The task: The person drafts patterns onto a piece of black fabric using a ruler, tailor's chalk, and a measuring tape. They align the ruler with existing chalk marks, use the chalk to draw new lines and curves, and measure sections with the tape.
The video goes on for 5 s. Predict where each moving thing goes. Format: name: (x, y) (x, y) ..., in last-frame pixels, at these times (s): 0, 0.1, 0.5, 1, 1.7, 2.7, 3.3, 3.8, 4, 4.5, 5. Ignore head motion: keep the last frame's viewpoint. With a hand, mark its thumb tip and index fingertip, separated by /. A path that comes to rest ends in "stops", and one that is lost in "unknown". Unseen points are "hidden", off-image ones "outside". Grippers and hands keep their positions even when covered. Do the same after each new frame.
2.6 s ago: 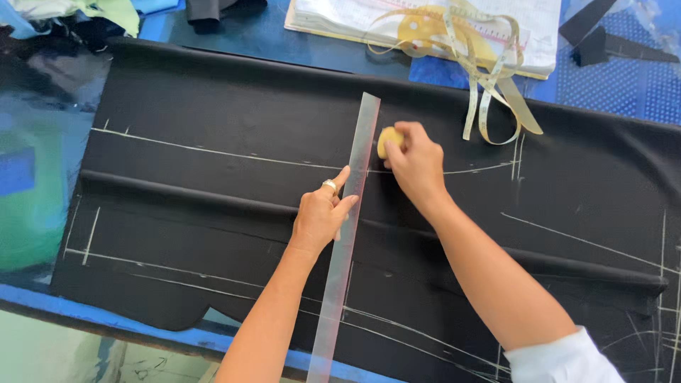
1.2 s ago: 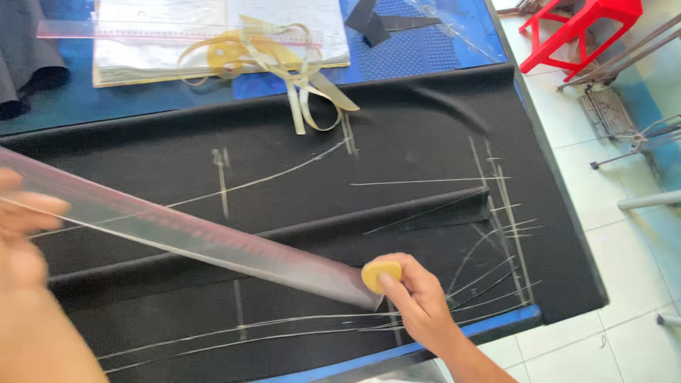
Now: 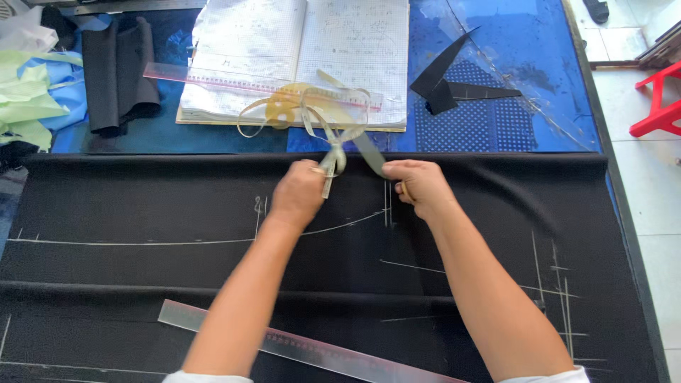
yellow tailor's chalk: (405, 191) (413, 188) (602, 187) (571, 200) (538, 213) hidden hidden hidden hidden hidden hidden
pale yellow measuring tape: (333, 140) (310, 131) (267, 160) (247, 168) (269, 174) (199, 176) stops
translucent yellow French curve: (332, 111) (336, 108) (431, 116) (469, 157) (491, 341) (402, 251) (397, 226) (397, 221) stops
left hand: (318, 176)/(316, 176) (268, 167)/(268, 168) (155, 170)/(141, 151) (309, 184)/(306, 179) (321, 197)/(335, 183) (391, 250)/(393, 218) (403, 233)/(388, 188) (398, 214)/(391, 181) (396, 212)/(392, 183) (388, 201)/(392, 185) (386, 199)/(392, 184)
right hand: (385, 173)/(389, 166) (399, 164)/(402, 158) (564, 143)/(562, 142) (660, 182)/(672, 207) (496, 188)/(504, 209) (430, 265)/(437, 254) (442, 265)/(455, 251) (441, 264)/(450, 253) (441, 272)/(439, 259) (449, 279)/(440, 261) (449, 282)/(439, 261)

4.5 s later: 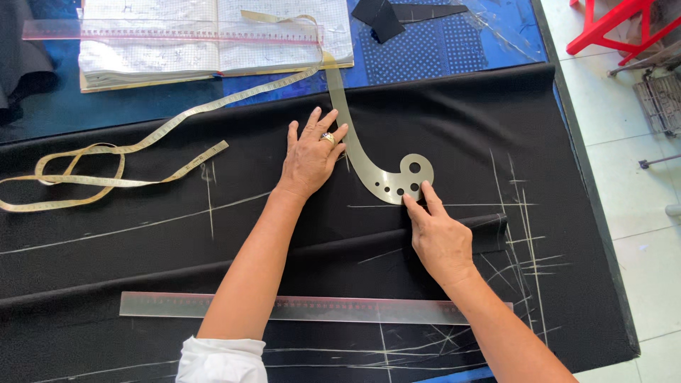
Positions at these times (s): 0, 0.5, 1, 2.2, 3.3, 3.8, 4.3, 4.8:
yellow tailor's chalk: hidden hidden hidden hidden (457, 220) (423, 200) (415, 202) (410, 203)
translucent yellow French curve: (362, 167) (362, 166) (362, 166) (363, 166) (372, 176) stops
left hand: (346, 147)/(347, 128) (344, 144)/(347, 127) (355, 152)/(346, 127) (352, 148)/(347, 145) (372, 185)/(358, 145) (374, 188)/(359, 150) stops
right hand: (417, 213)/(406, 197) (418, 216)/(405, 197) (418, 216)/(405, 197) (421, 217)/(405, 196) (449, 182)/(446, 178) (421, 204)/(423, 195) (415, 206)/(416, 199) (412, 205)/(414, 200)

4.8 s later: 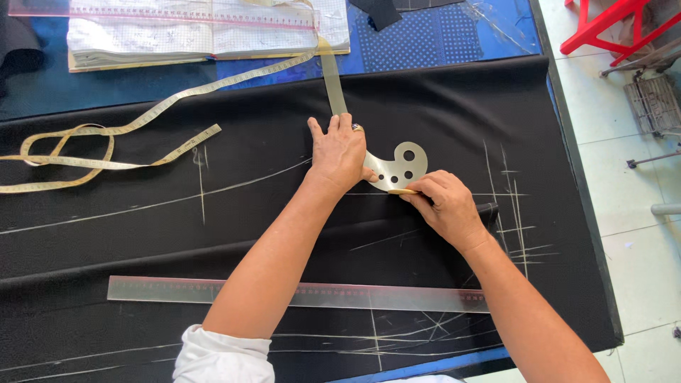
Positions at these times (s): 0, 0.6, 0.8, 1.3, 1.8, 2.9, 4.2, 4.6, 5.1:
long clear ruler with pink edge: (304, 296) (304, 296) (304, 296) (304, 296) (304, 296) (304, 296) (288, 211) (309, 213) (312, 213)
yellow tailor's chalk: (402, 191) (383, 189) (375, 183) (356, 161) (346, 143) (434, 92) (522, 174) (535, 189) (539, 193)
translucent yellow French curve: (370, 162) (366, 161) (364, 158) (357, 146) (354, 137) (383, 126) (404, 102) stops
left hand: (370, 178)/(355, 137) (358, 151)/(350, 134) (353, 143)/(349, 133) (345, 126)/(346, 132) (342, 127)/(348, 133) (335, 250)/(327, 240) (293, 213)/(271, 216) (309, 215)/(288, 220) (319, 213)/(297, 217)
right hand: (405, 193)/(407, 188) (383, 190)/(389, 188) (374, 186)/(381, 186) (355, 164)/(362, 168) (345, 148)/(351, 154) (432, 96)/(445, 97) (518, 178)/(525, 177) (537, 193)/(533, 186) (539, 195)/(537, 190)

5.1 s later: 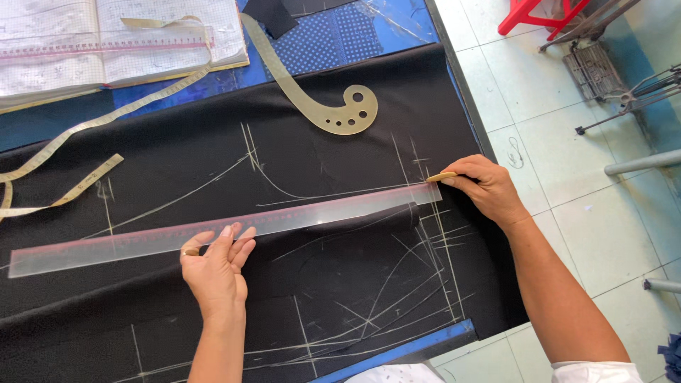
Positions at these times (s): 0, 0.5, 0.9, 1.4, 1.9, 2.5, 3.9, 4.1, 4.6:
long clear ruler with pink edge: (229, 229) (221, 223) (219, 221) (217, 217) (207, 215) (199, 205) (208, 145) (209, 143) (222, 129)
yellow tailor's chalk: (442, 177) (424, 179) (386, 187) (360, 188) (336, 191) (309, 191) (288, 186) (280, 180) (269, 173)
left hand: (228, 229)/(207, 236) (229, 220)/(205, 234) (230, 219)/(208, 231) (222, 217)/(200, 228) (213, 212)/(193, 218) (205, 206)/(187, 209) (205, 151)/(192, 149) (210, 148)/(198, 145) (217, 135)/(206, 131)
right hand: (442, 179)/(440, 173) (425, 182)/(424, 176) (387, 189)/(386, 183) (358, 191)/(358, 186) (333, 194)/(335, 189) (308, 194)/(311, 190) (286, 189)/(291, 189) (278, 183)/(285, 184) (268, 175)/(275, 176)

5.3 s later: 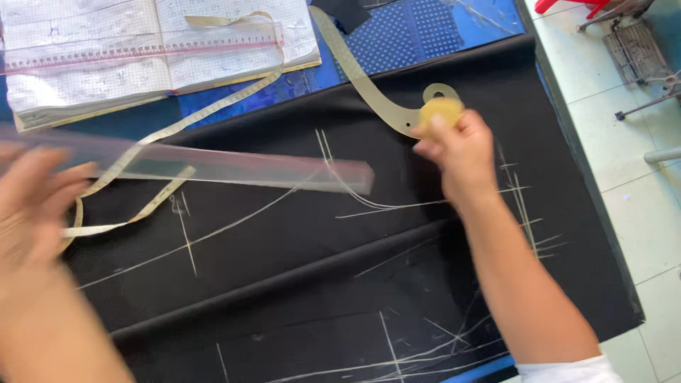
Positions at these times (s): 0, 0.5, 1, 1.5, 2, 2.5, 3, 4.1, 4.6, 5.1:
long clear ruler with pink edge: (149, 162) (166, 245) (288, 231) (303, 237) (296, 242) (296, 237) (275, 231) (243, 171) (262, 160) (259, 131)
yellow tailor's chalk: (441, 114) (422, 152) (561, 147) (529, 159) (510, 167) (437, 188) (415, 194) (384, 193) (369, 185) (360, 179)
left hand: (53, 178)/(44, 152) (112, 273)/(113, 278) (291, 232)/(272, 239) (305, 235)/(284, 244) (310, 235)/(289, 244) (309, 234)/(289, 243) (283, 230)/(261, 237) (258, 178)/(240, 176) (263, 160)/(245, 157) (270, 138)/(255, 134)
right hand: (425, 121)/(428, 117) (420, 162)/(415, 151) (547, 154)/(554, 144) (530, 162)/(526, 156) (510, 170)/(507, 164) (438, 191)/(437, 187) (412, 199)/(411, 193) (382, 199)/(383, 193) (368, 193)/(371, 186) (359, 186)/(362, 180)

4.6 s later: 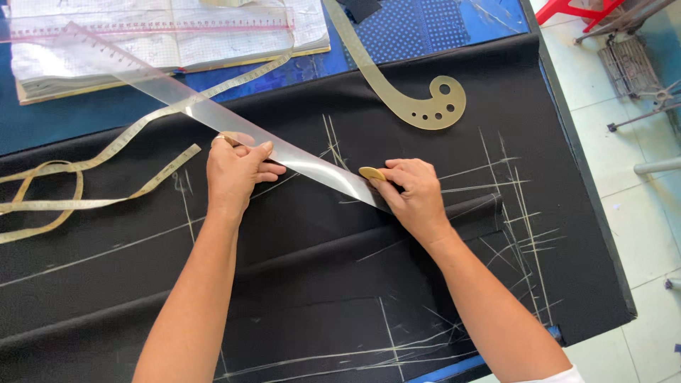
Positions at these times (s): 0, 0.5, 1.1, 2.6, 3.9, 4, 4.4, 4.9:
long clear ruler with pink edge: (266, 144) (265, 115) (280, 100) (141, 319) outside outside (317, 322) (371, 274)
yellow tailor's chalk: (372, 173) (363, 167) (355, 160) (556, 145) (399, 297) (371, 313) (396, 227) (386, 136)
left hand: (267, 143)/(249, 140) (275, 122)/(260, 118) (284, 101)/(269, 95) (91, 362)/(84, 381) outside outside (310, 333)/(295, 306) (373, 277)/(352, 261)
right hand: (371, 181)/(374, 174) (362, 173)/(366, 168) (354, 164)/(359, 162) (551, 152)/(534, 141) (402, 305)/(392, 293) (373, 321)/(363, 309) (397, 231)/(405, 239) (386, 140)/(385, 116)

